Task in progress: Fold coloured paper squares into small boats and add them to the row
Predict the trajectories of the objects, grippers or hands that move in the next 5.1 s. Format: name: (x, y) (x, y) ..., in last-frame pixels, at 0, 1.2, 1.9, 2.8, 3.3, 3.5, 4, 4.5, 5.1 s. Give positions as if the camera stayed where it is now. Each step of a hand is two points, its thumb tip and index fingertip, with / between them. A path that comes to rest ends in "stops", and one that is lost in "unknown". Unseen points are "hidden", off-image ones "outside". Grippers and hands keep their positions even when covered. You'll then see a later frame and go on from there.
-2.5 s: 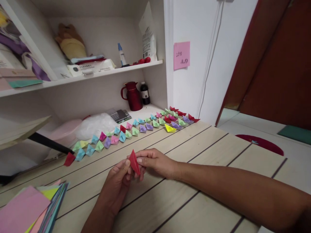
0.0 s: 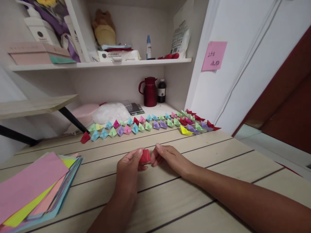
red folded paper: (145, 157) (149, 150) (149, 148) (150, 151) stops
left hand: (144, 150)/(144, 149) (147, 149)/(146, 145) (150, 151)/(151, 158) (154, 153)/(148, 157) (153, 152)/(148, 159) stops
right hand: (157, 145)/(152, 163) (150, 154)/(153, 162) (150, 152)/(151, 162) (150, 157)/(154, 165) (150, 162)/(152, 167) (149, 164)/(151, 166) stops

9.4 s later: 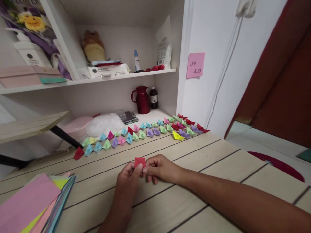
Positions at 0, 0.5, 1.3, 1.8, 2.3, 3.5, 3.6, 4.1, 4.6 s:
red folded paper: (140, 162) (139, 164) (147, 156) (148, 154) (147, 155) (142, 168) (143, 168) (141, 162) (144, 161)
left hand: (143, 164)/(142, 170) (141, 168)/(140, 172) (139, 166)/(135, 159) (140, 164)/(140, 162) (144, 166)/(147, 164) (138, 163)/(138, 181) (139, 163)/(138, 181) (142, 163)/(144, 163) (144, 165)/(145, 163)
right hand: (141, 171)/(144, 176) (146, 167)/(146, 151) (149, 155)/(151, 155) (150, 154)/(152, 155) (150, 154)/(152, 154) (149, 163)/(144, 167) (147, 164)/(145, 167) (146, 162)/(147, 158) (148, 159)/(146, 155)

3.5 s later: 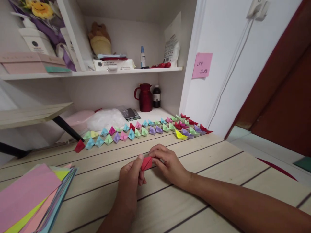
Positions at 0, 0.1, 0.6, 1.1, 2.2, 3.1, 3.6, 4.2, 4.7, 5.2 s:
red folded paper: (146, 163) (147, 162) (148, 155) (153, 154) (151, 163) (143, 211) (151, 215) (154, 198) (159, 192) (161, 191)
left hand: (142, 157)/(142, 175) (143, 157)/(142, 176) (147, 158)/(147, 159) (149, 160)/(149, 159) (138, 156)/(147, 161) (137, 169)/(145, 172) (145, 172)/(149, 174) (142, 165)/(146, 166) (145, 166)/(150, 166) (144, 164)/(150, 165)
right hand: (153, 159)/(148, 162) (152, 159)/(149, 162) (151, 156)/(151, 153) (153, 154)/(150, 150) (152, 161)/(151, 154) (149, 180)/(150, 169) (149, 181)/(149, 171) (150, 187)/(146, 162) (147, 187)/(144, 162) (145, 185)/(143, 159)

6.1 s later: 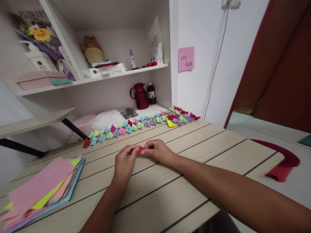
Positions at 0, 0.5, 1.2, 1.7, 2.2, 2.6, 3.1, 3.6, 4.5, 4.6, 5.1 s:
red folded paper: (141, 150) (142, 150) (143, 151) (143, 153) (147, 165) (147, 165) (142, 170) (143, 169) (146, 154) (143, 155) (142, 155)
left hand: (139, 149)/(141, 147) (139, 149)/(141, 148) (140, 150)/(141, 150) (141, 152)/(144, 152) (141, 152)/(142, 154) (138, 151)/(139, 156) (150, 175)/(142, 168) (152, 175)/(145, 169) (144, 155)/(147, 154) (144, 154)/(145, 154) (144, 153)/(144, 152)
right hand: (141, 153)/(144, 154) (141, 153)/(144, 154) (143, 153)/(141, 146) (144, 148)/(142, 149) (145, 151)/(143, 151) (147, 157)/(148, 153) (148, 172)/(144, 158) (151, 174)/(148, 162) (146, 157)/(140, 143) (147, 153)/(143, 146) (147, 150)/(146, 152)

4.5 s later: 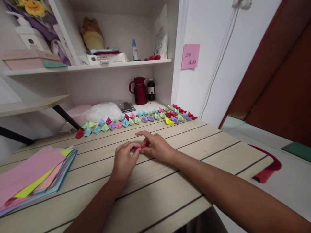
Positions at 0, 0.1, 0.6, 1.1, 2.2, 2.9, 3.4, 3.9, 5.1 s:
red folded paper: (142, 148) (140, 148) (139, 149) (139, 148) (139, 150) (136, 152) (137, 152) (138, 152) (144, 150)
left hand: (140, 149)/(142, 149) (139, 148)/(140, 148) (140, 147)/(140, 147) (136, 146)/(138, 146) (133, 148)/(135, 147) (133, 148)/(135, 147) (135, 150)/(137, 149) (134, 151)/(137, 150) (136, 152)/(140, 147)
right hand: (141, 151)/(136, 137) (142, 148)/(139, 140) (143, 145)/(141, 147) (141, 145)/(141, 147) (144, 146)/(143, 146) (139, 151)/(140, 142) (143, 151)/(138, 146) (147, 149)/(137, 142) (145, 150)/(142, 148)

